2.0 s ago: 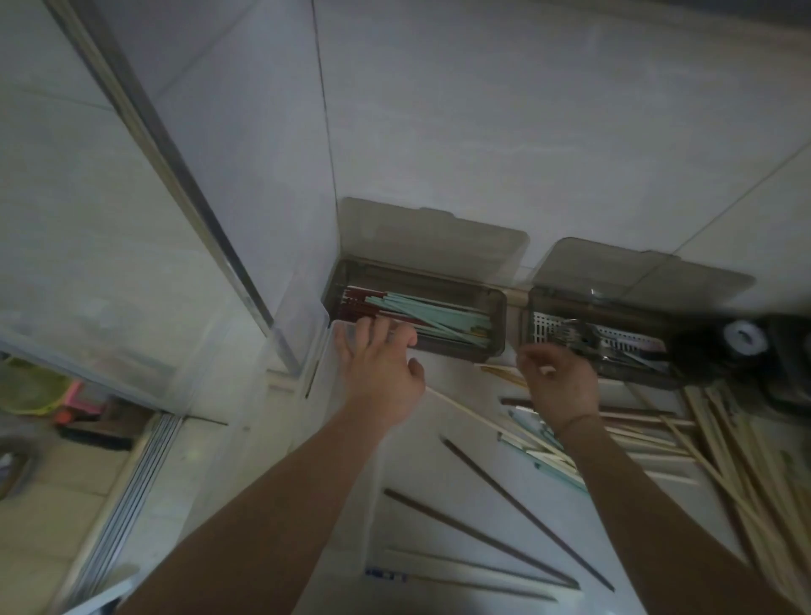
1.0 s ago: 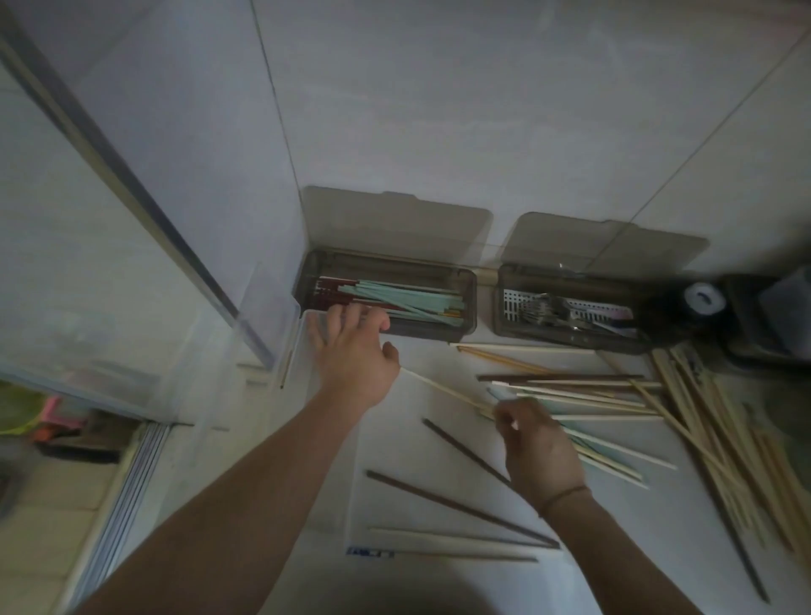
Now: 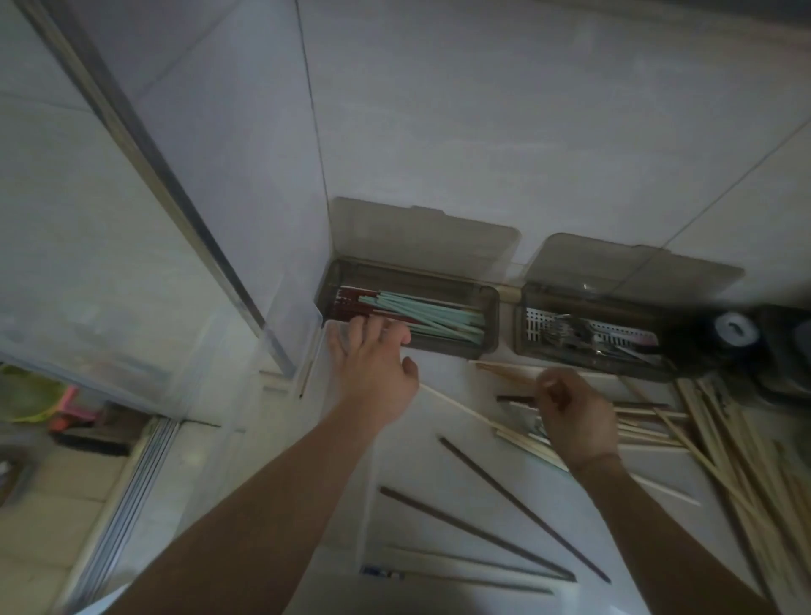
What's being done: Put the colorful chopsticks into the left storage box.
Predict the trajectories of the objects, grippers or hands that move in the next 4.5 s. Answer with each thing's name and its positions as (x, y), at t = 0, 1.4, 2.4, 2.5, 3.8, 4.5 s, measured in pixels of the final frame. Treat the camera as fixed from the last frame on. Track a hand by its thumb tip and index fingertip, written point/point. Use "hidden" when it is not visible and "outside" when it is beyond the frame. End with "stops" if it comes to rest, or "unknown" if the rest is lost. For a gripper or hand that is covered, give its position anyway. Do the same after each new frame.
mint green chopstick: hidden hidden (570, 452) (568, 457) (590, 465) (442, 314)
right hand: (537, 386)/(537, 384) (528, 360)/(511, 348) (581, 480)/(571, 461) (573, 489)/(565, 471) (567, 483)/(567, 485) (499, 351)/(474, 311)

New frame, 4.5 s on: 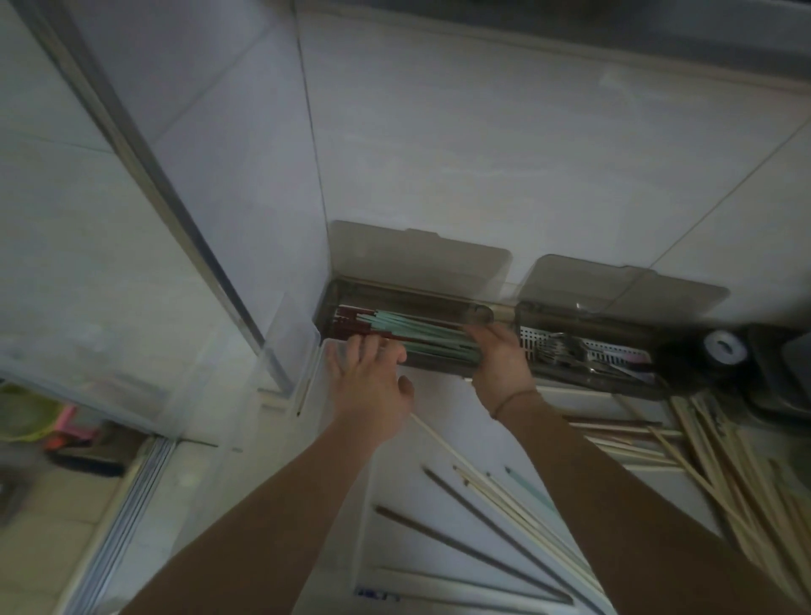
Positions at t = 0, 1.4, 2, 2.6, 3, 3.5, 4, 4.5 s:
mint green chopstick: hidden (596, 489) (424, 329) hidden hidden hidden hidden hidden
mint green chopstick: hidden hidden hidden hidden (573, 532) (507, 361) (432, 340) (409, 322)
right hand: (493, 368)/(469, 330) (588, 517)/(585, 516) (475, 360)/(449, 334) (594, 473)/(586, 466) (581, 532)/(574, 540) (503, 380)/(508, 365) (447, 338)/(453, 333) (431, 332)/(436, 330)

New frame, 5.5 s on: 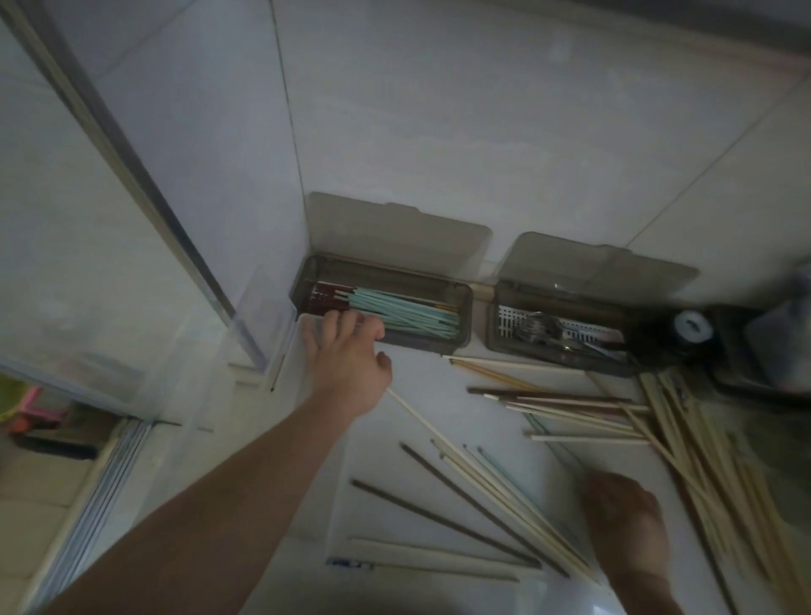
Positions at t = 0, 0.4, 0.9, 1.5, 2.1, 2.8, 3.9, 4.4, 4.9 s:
mint green chopstick: (570, 459) (562, 479) (448, 308) hidden hidden hidden hidden hidden hidden
mint green chopstick: hidden (575, 459) (575, 459) (575, 459) (575, 459) (546, 457) hidden hidden hidden
mint green chopstick: (530, 500) (530, 500) (530, 500) (530, 500) (530, 500) (530, 500) (530, 500) (527, 499) (526, 438)
right hand: (595, 490)/(594, 488) (584, 494)/(578, 494) (489, 321)/(484, 321) (485, 286)/(476, 284) (585, 482)/(582, 477) (567, 479)/(548, 458) (474, 325)/(462, 326) (523, 504)/(525, 507) (531, 435)/(523, 431)

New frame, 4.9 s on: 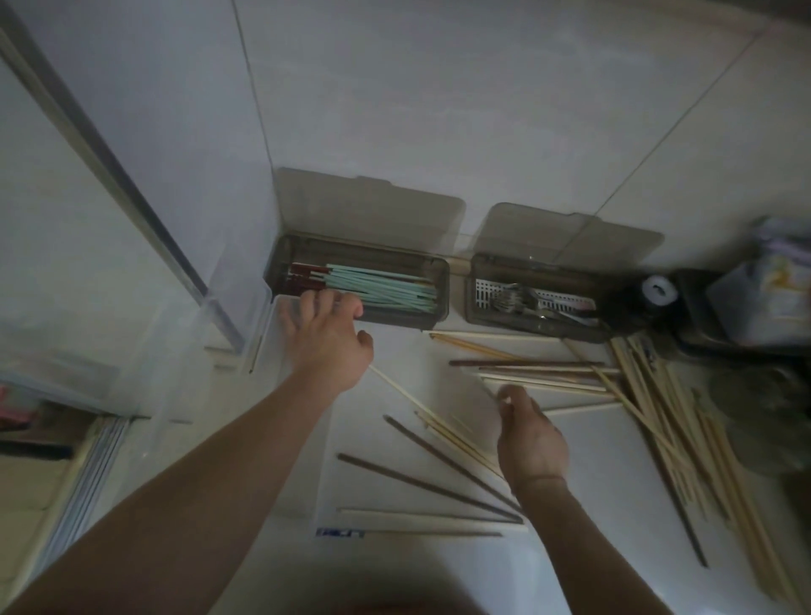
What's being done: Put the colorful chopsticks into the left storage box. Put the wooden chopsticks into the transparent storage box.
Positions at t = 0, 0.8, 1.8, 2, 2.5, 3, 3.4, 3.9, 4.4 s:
transparent storage box: (284, 416) (284, 416) (284, 416) (284, 416) (317, 420) (352, 439) (332, 436) (335, 437) (341, 427)
dark brown chopstick: (461, 472) (461, 472) (456, 468) (461, 468) (475, 450) stops
dark brown chopstick: (430, 487) (430, 487) (429, 489) (437, 492) (470, 472) (466, 489) stops
wooden chopstick with blue pattern: (409, 534) (409, 534) (409, 534) (413, 534) (471, 477) (464, 486) stops
thin pale wooden chopstick: (431, 517) (431, 517) (431, 517) (429, 520) (467, 473) (484, 486) hidden hidden hidden
mint green chopstick: (504, 403) (388, 284) hidden hidden hidden hidden hidden hidden hidden
light wooden chopstick: hidden (501, 462) (498, 462) (505, 465) (537, 450) (540, 450) (372, 400) (308, 421) (307, 438)
yellowish wooden chopstick: hidden hidden hidden hidden (514, 449) (510, 450) (510, 450) (510, 450) (487, 424)
left hand: (364, 332)/(359, 313) (362, 332)/(359, 308) (369, 346)/(361, 307) (362, 404)/(349, 353) (355, 454)/(348, 403) (397, 501)/(386, 469) (385, 549)/(371, 556) (361, 559)/(370, 557) (386, 561)/(383, 550)
right hand: (509, 399)/(502, 396) (439, 296)/(424, 290) (458, 494)/(463, 473) (452, 536)/(457, 480) (531, 452)/(522, 438) (543, 442)/(537, 445) (381, 370)/(364, 353) (319, 429)/(315, 384) (473, 421)/(472, 404)

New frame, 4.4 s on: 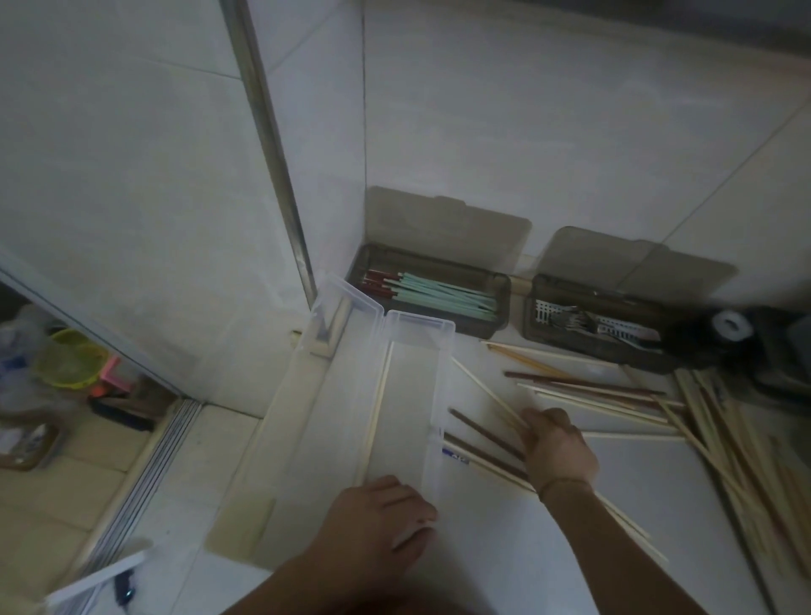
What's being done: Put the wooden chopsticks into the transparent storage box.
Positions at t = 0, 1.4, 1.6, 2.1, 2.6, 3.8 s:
yellowish wooden chopstick: (539, 434) (394, 402) (384, 408) stops
light wooden chopstick: hidden (559, 475) (559, 475) (557, 472) (549, 431) (391, 407)
left hand: (436, 534)/(435, 522) (410, 542)/(403, 538) (417, 534)/(414, 524) (425, 528)/(418, 527) (428, 530)/(419, 531) (421, 535)/(418, 524)
right hand: (525, 430)/(524, 415) (389, 437)/(385, 425) (392, 430)/(374, 405) (548, 458)/(546, 457) (555, 435)/(547, 413) (456, 393)/(444, 382)

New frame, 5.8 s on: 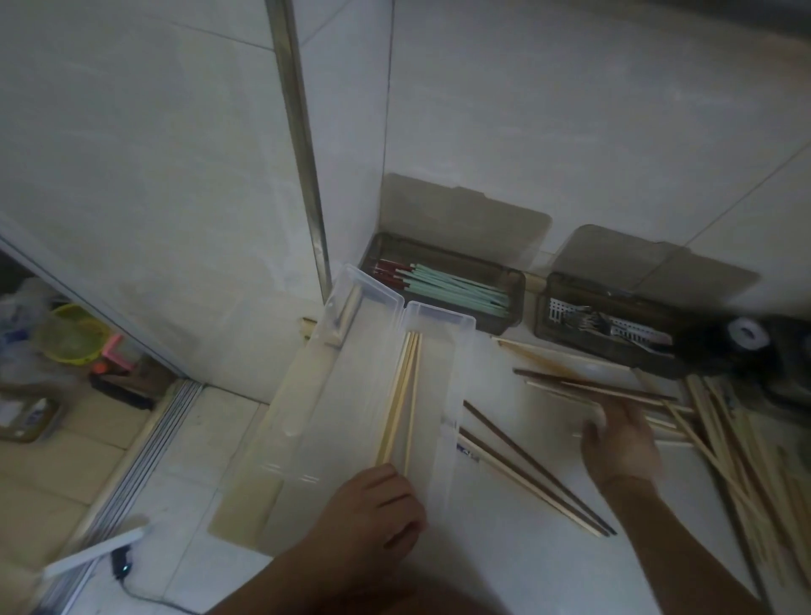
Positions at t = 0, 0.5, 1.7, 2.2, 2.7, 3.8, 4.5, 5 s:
wooden chopstick with blue pattern: (527, 489) (527, 489) (527, 489) (519, 485) (581, 396) (418, 410) (408, 410) (408, 410)
thin pale wooden chopstick: hidden hidden hidden hidden (536, 486) hidden (517, 473) (515, 476)
light wooden chopstick: (631, 439) (567, 440) (407, 402) (407, 402) (407, 402) hidden hidden hidden
right hand: (589, 417)/(592, 402) (559, 419)/(551, 415) (536, 447)/(529, 448) (506, 477)/(511, 478) (582, 390)/(569, 404) (408, 420)/(408, 413) (509, 464)/(508, 462) (517, 497)/(527, 488)

